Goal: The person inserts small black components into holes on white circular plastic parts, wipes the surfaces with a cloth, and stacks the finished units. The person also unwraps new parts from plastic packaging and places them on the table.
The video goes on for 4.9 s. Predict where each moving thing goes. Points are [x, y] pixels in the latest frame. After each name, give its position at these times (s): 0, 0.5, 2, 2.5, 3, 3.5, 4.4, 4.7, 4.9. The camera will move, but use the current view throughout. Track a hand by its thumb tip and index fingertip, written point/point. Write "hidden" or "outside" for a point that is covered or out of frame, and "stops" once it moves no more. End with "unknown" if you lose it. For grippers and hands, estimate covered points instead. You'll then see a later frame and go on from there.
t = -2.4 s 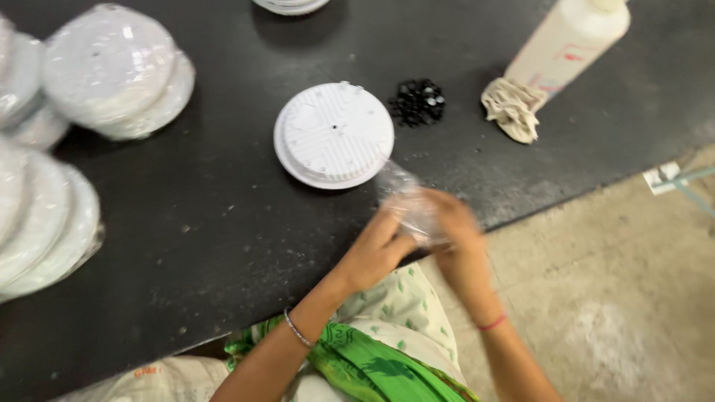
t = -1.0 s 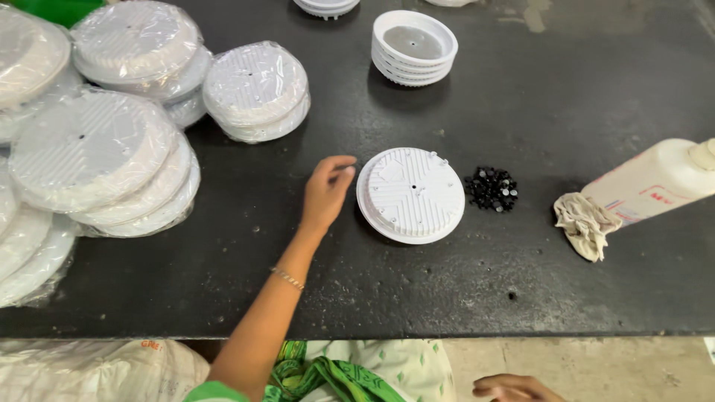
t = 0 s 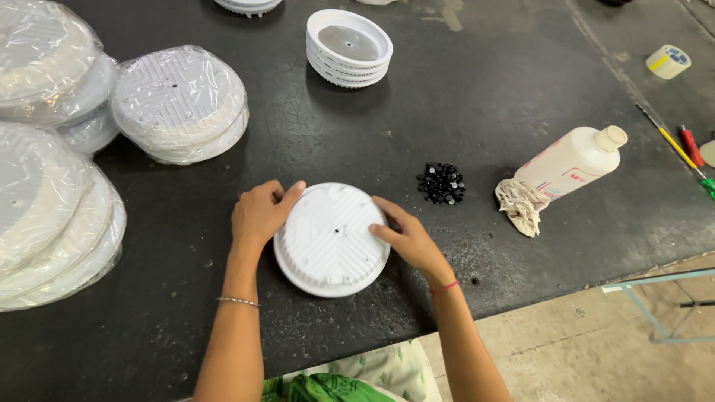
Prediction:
small black plug: hidden hidden [353, 233] [333, 238] [332, 238] hidden hidden hidden hidden
left hand: [301, 187]/[283, 206] [298, 187]/[287, 195] [293, 184]/[286, 188] [291, 181]/[284, 188] [289, 180]/[282, 186] [279, 181]/[272, 186] [272, 177]/[266, 184] [277, 181]/[273, 185] [282, 182]/[276, 186]
right hand: [372, 229]/[376, 200] [434, 201]/[432, 193] [362, 238]/[358, 225] [342, 242]/[337, 232] [342, 227]/[334, 209] [340, 245]/[288, 179] [338, 245]/[297, 193] [336, 246]/[291, 189] [336, 244]/[296, 198]

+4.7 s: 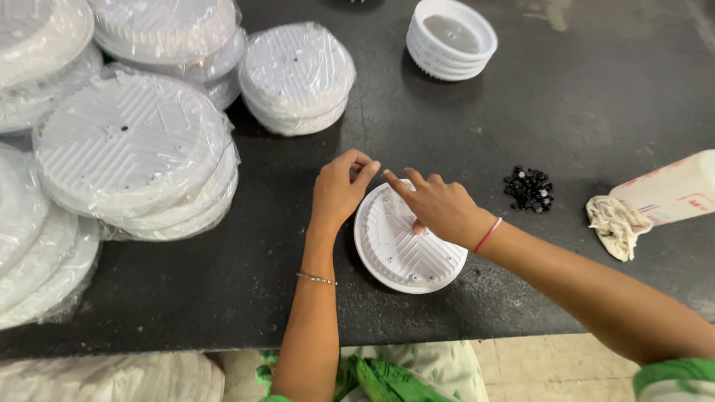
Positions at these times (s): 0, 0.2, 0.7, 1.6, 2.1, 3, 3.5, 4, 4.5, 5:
white round ribbed plastic housing: [411, 234] [411, 234] [411, 234] [411, 234] [460, 251] [451, 141] stops
small black plug: hidden hidden [416, 228] [415, 227] [464, 244] hidden hidden hidden hidden hidden
off-white cloth rag: [616, 224] [616, 224] [616, 224] [616, 224] [616, 224] [616, 224] [606, 214] [636, 193] outside outside
left hand: [377, 165]/[369, 168] [381, 166]/[371, 169] [373, 162]/[363, 166] [374, 170]/[361, 188] [369, 157]/[369, 158] [347, 154]/[347, 155] [351, 158]/[350, 158] [344, 161]/[344, 161] [337, 163]/[338, 163] [324, 162]/[323, 163]
right hand: [417, 236]/[386, 174] [417, 234]/[385, 183] [425, 229]/[386, 182] [468, 212]/[470, 184] [512, 272]/[493, 268] [449, 183]/[442, 167] [599, 225]/[612, 210] [650, 214]/[644, 200] outside outside

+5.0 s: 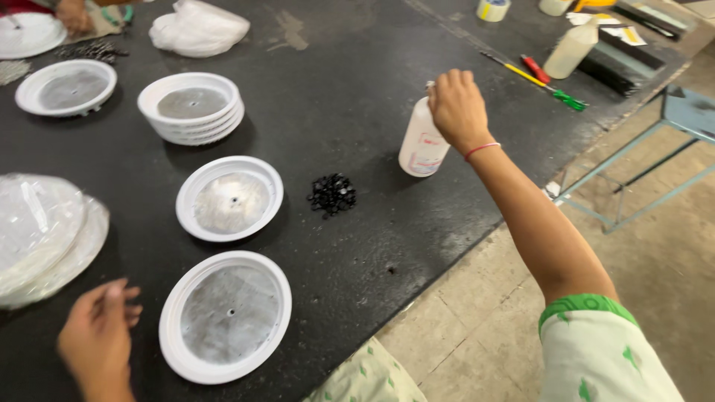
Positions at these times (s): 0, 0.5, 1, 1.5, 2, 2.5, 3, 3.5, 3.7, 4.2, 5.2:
white round ribbed plastic housing: [226, 316] [226, 316] [226, 316] [226, 316] [236, 319] [221, 341] stops
off-white cloth rag: [431, 86] [455, 80] [444, 163] [430, 160] [407, 155] [296, 272] [213, 291] [246, 310] [204, 290] [211, 291] [266, 326]
white plastic bottle: [426, 135] [396, 106] [451, 97] [441, 117] [429, 142] stops
left hand: [116, 290]/[122, 290] [85, 338]/[89, 339] outside [195, 380]/[162, 369] [199, 362]/[165, 334] [199, 321]/[185, 294] [261, 337]/[219, 318] [263, 336]/[221, 318] [260, 336]/[222, 319] [258, 336]/[221, 319] [257, 341]/[223, 321]
right hand: [429, 91]/[439, 91] [458, 69]/[453, 77] [473, 122]/[452, 118] unknown

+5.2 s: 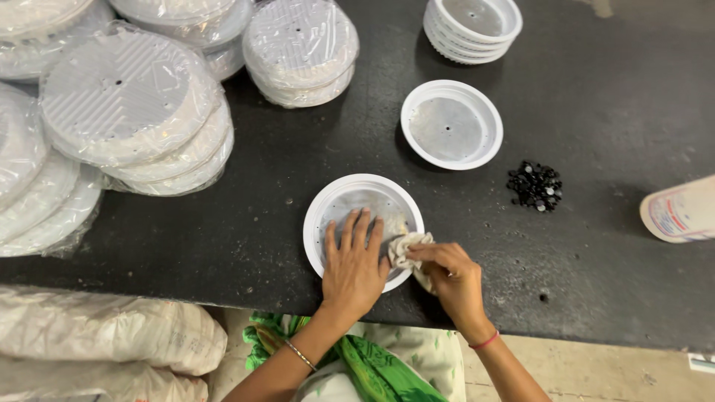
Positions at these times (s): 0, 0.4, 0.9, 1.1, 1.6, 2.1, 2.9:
white round ribbed plastic housing: [364, 232] [365, 227] [387, 207] stops
off-white cloth rag: [411, 254] [465, 262] [458, 277] [451, 275] [437, 264] [460, 259] [590, 227]
left hand: [390, 256]/[378, 221] [401, 282]/[405, 262] [442, 270]/[435, 253] [427, 257]/[420, 254] [421, 257]/[420, 258] [431, 261]/[435, 246] [414, 255]/[412, 239]
right hand: [427, 264]/[417, 254] [479, 257]/[468, 242] [454, 261]/[450, 249] [482, 252]/[477, 240] [459, 269]/[440, 255] [478, 267]/[472, 269] [614, 242]/[610, 229]

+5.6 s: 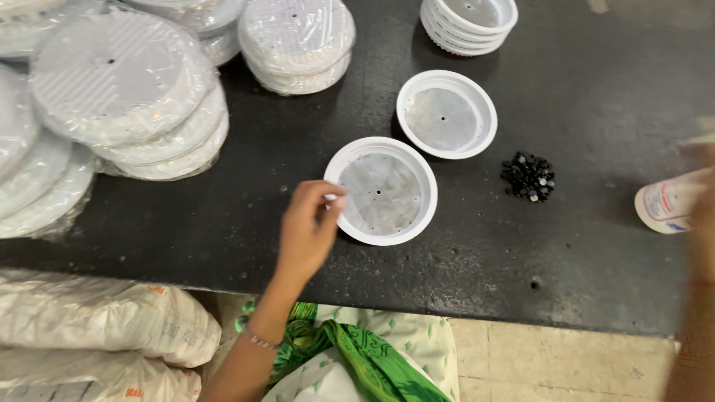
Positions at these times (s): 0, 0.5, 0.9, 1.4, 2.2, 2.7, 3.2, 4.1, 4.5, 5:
off-white cloth rag: [699, 143] [435, 157] [419, 195] [415, 179] [399, 239] [410, 212] [417, 162] [411, 217] [408, 159] [396, 268]
left hand: [342, 204]/[340, 191] [402, 206]/[403, 179] [403, 206]/[401, 178] [389, 200]/[392, 167] [380, 206]/[392, 161] [379, 204]/[390, 161] [381, 202]/[392, 161] [382, 201]/[394, 160] stops
right hand: [644, 167]/[661, 150] [439, 166]/[442, 145] [435, 201]/[426, 189] [438, 187]/[423, 175] [425, 248]/[411, 232] [431, 226]/[415, 213] [437, 176]/[430, 165] [438, 226]/[425, 214] [432, 167]/[420, 157] [418, 277]/[406, 264]

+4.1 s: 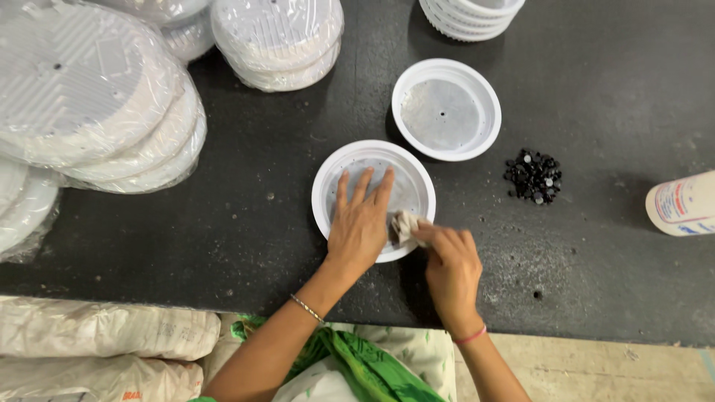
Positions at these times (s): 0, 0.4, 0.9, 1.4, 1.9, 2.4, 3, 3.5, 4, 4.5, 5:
white round ribbed plastic housing: [373, 201] [374, 201] [372, 204] [373, 205] [375, 200] [371, 207] [371, 207] [371, 202] [403, 213] [409, 217] [410, 218]
small black plug: hidden hidden hidden hidden hidden hidden hidden hidden hidden [490, 199] [415, 215]
off-white cloth rag: [407, 228] [403, 163] [392, 279] [449, 185] [307, 191] [358, 276] [543, 262] [615, 211] [617, 225] stops
left hand: [375, 209]/[388, 166] [377, 209]/[385, 166] [381, 209]/[389, 169] [425, 251]/[421, 221] [415, 253]/[423, 231] [448, 327]/[461, 312] [358, 237]/[359, 223] [361, 257]/[373, 248] [374, 185]/[377, 174] [376, 180]/[370, 177] [381, 187]/[373, 178]
right hand: [436, 237]/[422, 226] [430, 171]/[416, 162] [415, 289]/[402, 277] [460, 197]/[461, 182] [335, 194]/[317, 187] [388, 266]/[363, 276] [560, 272]/[559, 254] [608, 213]/[634, 201] [532, 202]/[541, 192] [491, 205]/[497, 196] [421, 223]/[416, 210]

